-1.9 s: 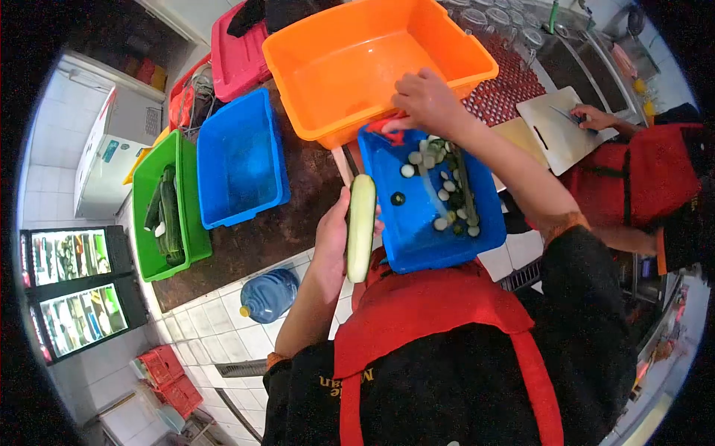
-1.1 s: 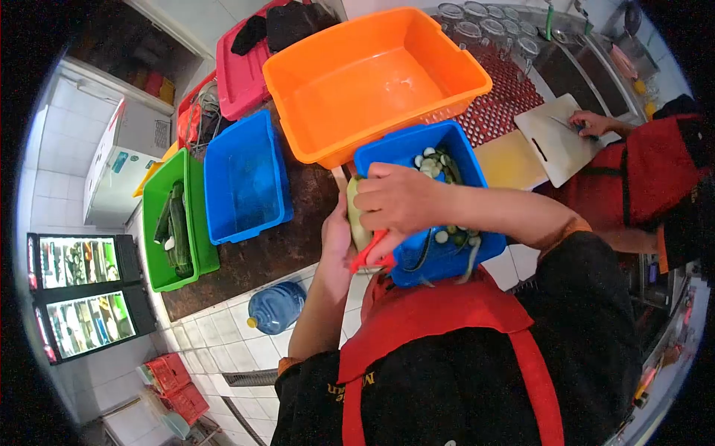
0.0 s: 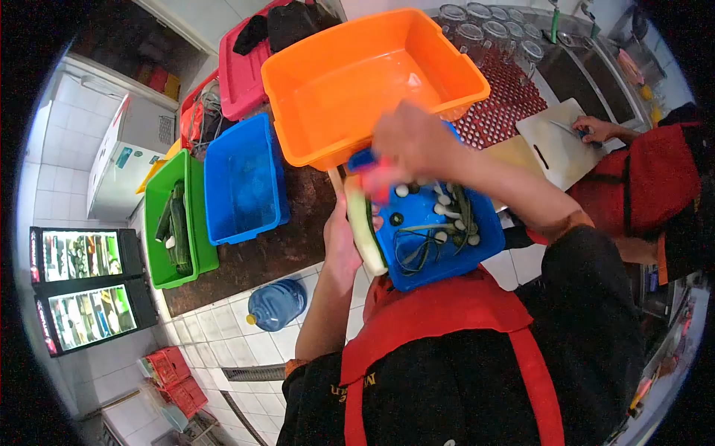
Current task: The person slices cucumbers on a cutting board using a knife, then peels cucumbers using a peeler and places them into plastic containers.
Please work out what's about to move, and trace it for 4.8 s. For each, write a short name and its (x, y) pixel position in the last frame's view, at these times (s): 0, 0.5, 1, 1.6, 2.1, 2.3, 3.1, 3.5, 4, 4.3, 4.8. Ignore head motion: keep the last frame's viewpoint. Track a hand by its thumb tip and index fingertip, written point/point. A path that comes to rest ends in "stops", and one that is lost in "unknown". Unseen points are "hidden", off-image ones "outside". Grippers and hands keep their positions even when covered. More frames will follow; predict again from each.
peeled cucumber: (362, 227) (367, 229) (363, 221) (355, 217) (351, 92) (388, 41) (375, 108) (367, 155) (363, 231) (365, 226) (365, 248)
red vegetable peeler: (374, 178) (380, 147) (376, 232) (374, 252) (367, 193) (396, 212) (387, 82) (326, 96) (394, 228) (389, 262) (388, 159)
left hand: (337, 191)/(365, 193) (334, 194)/(368, 187) (337, 191)/(365, 188) (324, 186)/(355, 182) (342, 196)/(352, 186) (317, 225)/(324, 219) (317, 239)/(315, 233) (301, 174)/(343, 140) (331, 197)/(366, 192) (325, 195)/(360, 193) (341, 206)/(375, 209)
right hand: (377, 185)/(394, 155) (382, 161)/(401, 143) (374, 201)/(388, 173) (374, 232)/(388, 209) (373, 208)/(389, 174) (415, 242)/(415, 203) (395, 103)/(398, 93) (348, 138)/(342, 110) (408, 217)/(416, 193) (394, 262)/(407, 223) (396, 161)/(417, 133)

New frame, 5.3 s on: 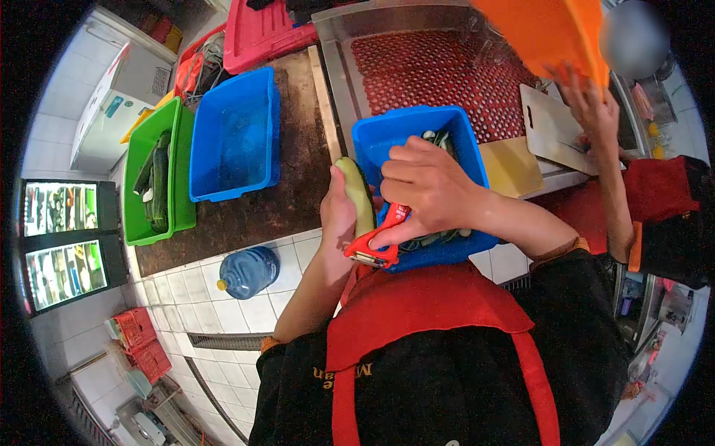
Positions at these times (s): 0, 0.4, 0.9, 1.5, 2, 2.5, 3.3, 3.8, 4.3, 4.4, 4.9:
peeled cucumber: (360, 203) (352, 222) (376, 226) (401, 205) (420, 190) (425, 187) (385, 209) (386, 218) (230, 183) (177, 185) (226, 151)
red vegetable peeler: (403, 131) (403, 131) (394, 203) (423, 177) (449, 163) (465, 175) (439, 163) (430, 171) (437, 186) (435, 186) (420, 154)
left hand: (330, 164)/(365, 172) (334, 179)/(363, 181) (391, 231)/(388, 209) (398, 231)/(391, 192) (398, 200)/(407, 176) (400, 187)/(415, 164) (390, 215)/(396, 192) (390, 215)/(397, 204) (227, 167)/(243, 155) (178, 167)/(183, 158) (218, 146)/(205, 143)

